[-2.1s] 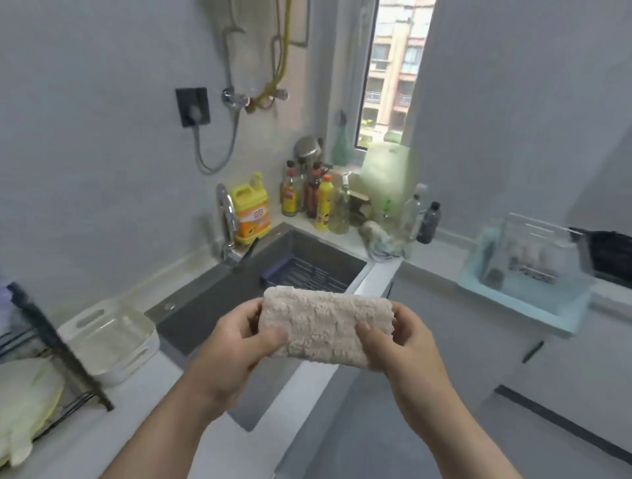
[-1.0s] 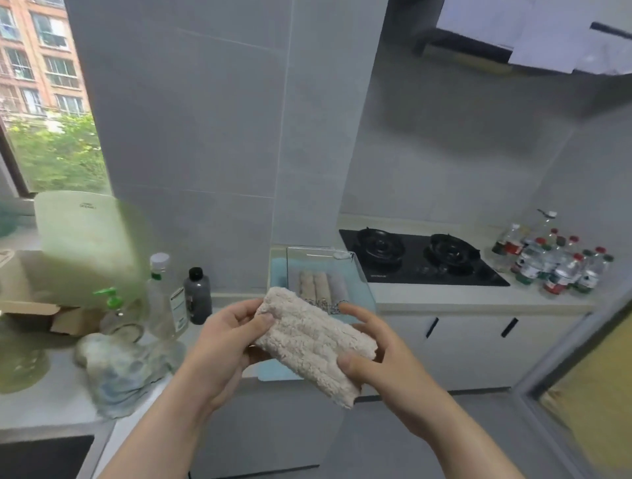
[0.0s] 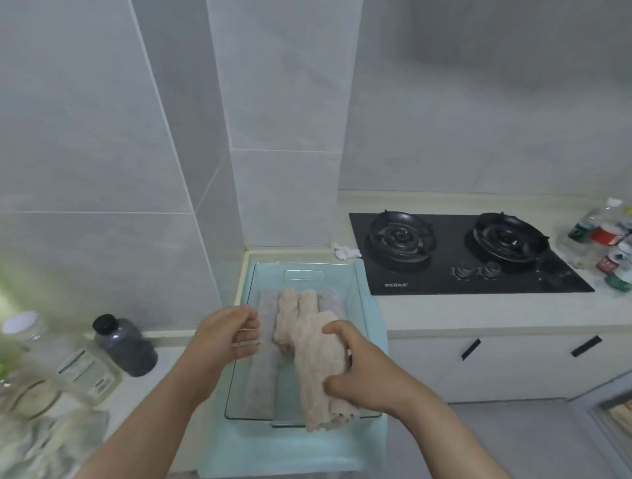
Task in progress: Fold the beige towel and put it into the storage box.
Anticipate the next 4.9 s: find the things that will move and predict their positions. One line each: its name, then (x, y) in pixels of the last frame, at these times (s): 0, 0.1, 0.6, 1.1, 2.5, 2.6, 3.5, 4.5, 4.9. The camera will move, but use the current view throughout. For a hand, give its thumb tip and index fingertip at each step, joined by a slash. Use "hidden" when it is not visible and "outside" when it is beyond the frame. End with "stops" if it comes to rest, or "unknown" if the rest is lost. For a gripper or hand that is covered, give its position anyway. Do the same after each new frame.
beige textured towel: (321, 370) (321, 373) (291, 383) (285, 387) (287, 380) (287, 380) (287, 380) hidden hidden
left hand: (248, 309)/(258, 320) (238, 319)/(242, 329) (252, 337)/(253, 333) (247, 337)/(249, 335) (208, 272)/(223, 268) (194, 285)/(212, 273) unknown
right hand: (327, 382)/(319, 331) (322, 377)/(315, 330) (280, 399)/(284, 362) (286, 370)/(279, 377) (277, 279)/(277, 259) (272, 277)/(271, 254) unknown

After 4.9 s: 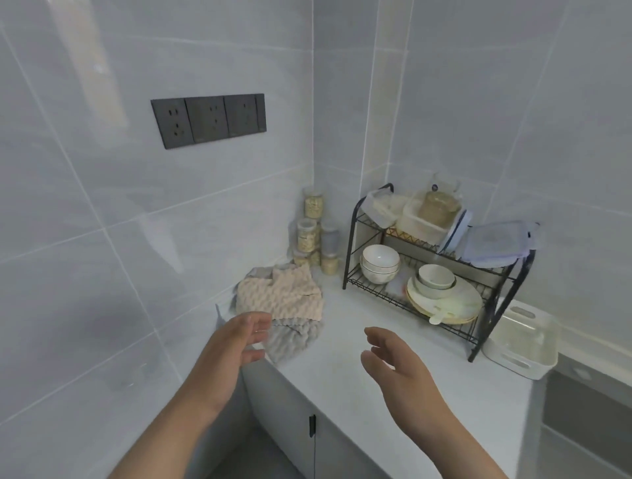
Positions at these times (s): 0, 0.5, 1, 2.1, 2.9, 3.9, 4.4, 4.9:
beige textured towel: (281, 294) (281, 294) (281, 294) (277, 296) (348, 336) (345, 382) (358, 369) (374, 375)
left hand: (250, 316)/(272, 316) (278, 262)/(282, 262) (301, 259)/(306, 260) (283, 248)/(285, 247) (341, 266)/(343, 269) (328, 369)/(341, 354) (342, 373)/(355, 341) (364, 311)/(364, 308)
right hand: (366, 350)/(363, 327) (325, 292)/(326, 281) (316, 284)/(323, 287) (320, 302)/(324, 306) (439, 329)/(431, 326) (386, 409)/(398, 408) (387, 387)/(410, 373) (457, 375)/(459, 372)

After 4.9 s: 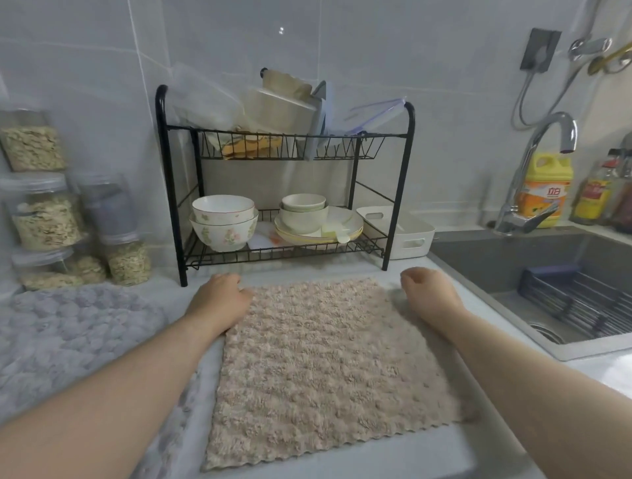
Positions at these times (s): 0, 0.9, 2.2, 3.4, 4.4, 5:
beige textured towel: (326, 360) (330, 353) (338, 409) (376, 374) (390, 369) (359, 362)
left hand: (247, 287)/(241, 289) (241, 281)/(247, 277) (235, 447)/(219, 466) (358, 383)/(343, 339) (295, 339)/(274, 307) (232, 323)/(221, 347)
right hand: (407, 275)/(399, 277) (414, 268)/(392, 263) (472, 384)/(471, 391) (443, 344)/(431, 306) (465, 297)/(451, 270) (285, 352)/(288, 350)

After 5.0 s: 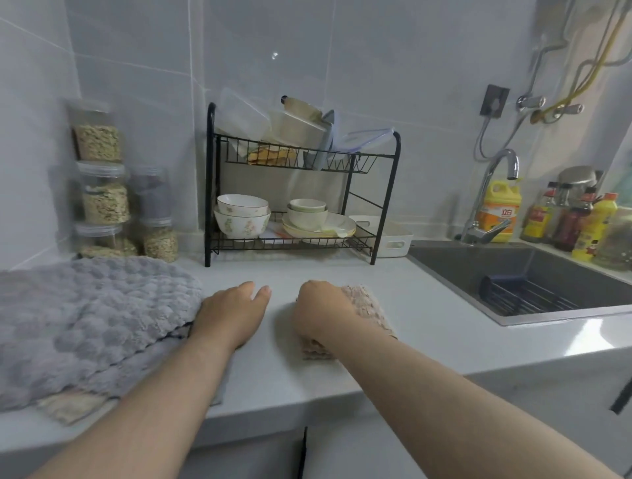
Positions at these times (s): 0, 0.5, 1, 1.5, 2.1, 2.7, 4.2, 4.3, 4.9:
beige textured towel: (360, 311) (335, 306) (334, 324) (343, 326) (345, 295) (353, 295) (345, 294) (346, 293) (351, 294)
left hand: (263, 285)/(250, 307) (263, 284)/(249, 310) (313, 289)/(314, 260) (338, 306)/(325, 293) (331, 281)/(326, 277) (326, 291)/(330, 275) (328, 293)/(325, 281) (327, 290)/(324, 278) (333, 278)/(322, 273)
right hand: (303, 308)/(304, 309) (304, 318)/(296, 310) (353, 309)/(350, 291) (383, 288)/(369, 282) (366, 298)/(364, 287) (376, 299)/(370, 283) (369, 304)/(369, 288) (371, 300)/(373, 290) (376, 285)/(375, 274)

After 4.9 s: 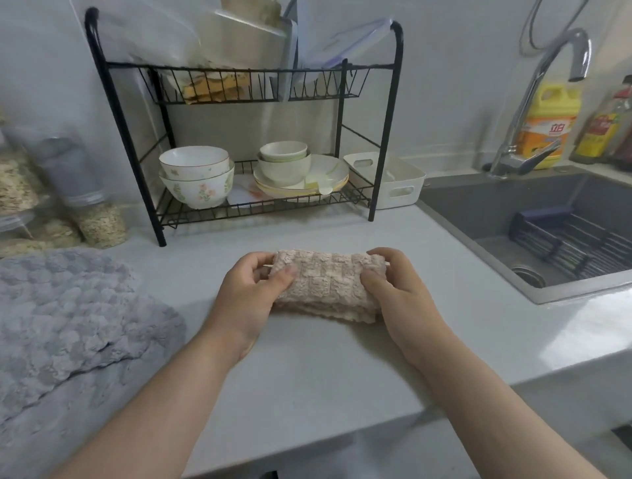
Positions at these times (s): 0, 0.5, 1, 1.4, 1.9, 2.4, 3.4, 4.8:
beige textured towel: (328, 284) (326, 256) (368, 152) outside hidden hidden hidden outside
left hand: (301, 266)/(288, 257) (300, 272)/(294, 258) (322, 194)/(316, 191) outside/(606, 30) unknown
right hand: (361, 269)/(361, 255) (357, 275)/(357, 256) (418, 194)/(412, 175) outside unknown

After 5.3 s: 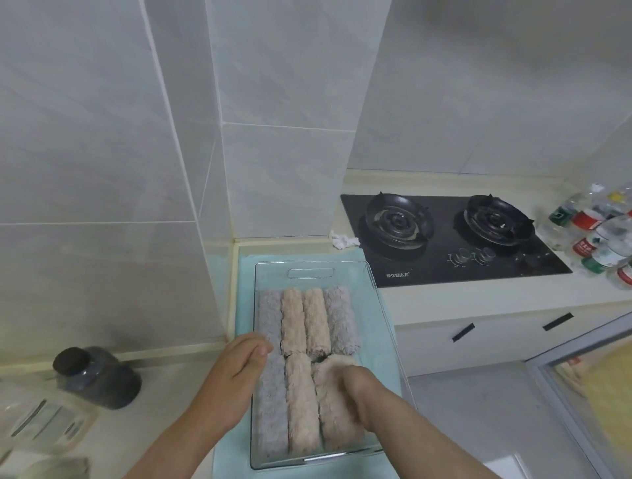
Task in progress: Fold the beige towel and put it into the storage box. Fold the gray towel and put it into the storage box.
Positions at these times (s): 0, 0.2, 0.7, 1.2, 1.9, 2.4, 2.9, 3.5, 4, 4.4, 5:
beige textured towel: (336, 403) (329, 403) (315, 402) (325, 403) (376, 405) hidden hidden hidden hidden hidden hidden
left hand: (261, 347)/(277, 354) (262, 343)/(276, 356) (258, 349)/(275, 357) (256, 339)/(267, 338) (212, 324)/(217, 307) unknown
right hand: (339, 385)/(329, 395) (326, 382)/(321, 389) (311, 382)/(293, 390) (314, 375)/(319, 379) (340, 293)/(327, 263) outside unknown

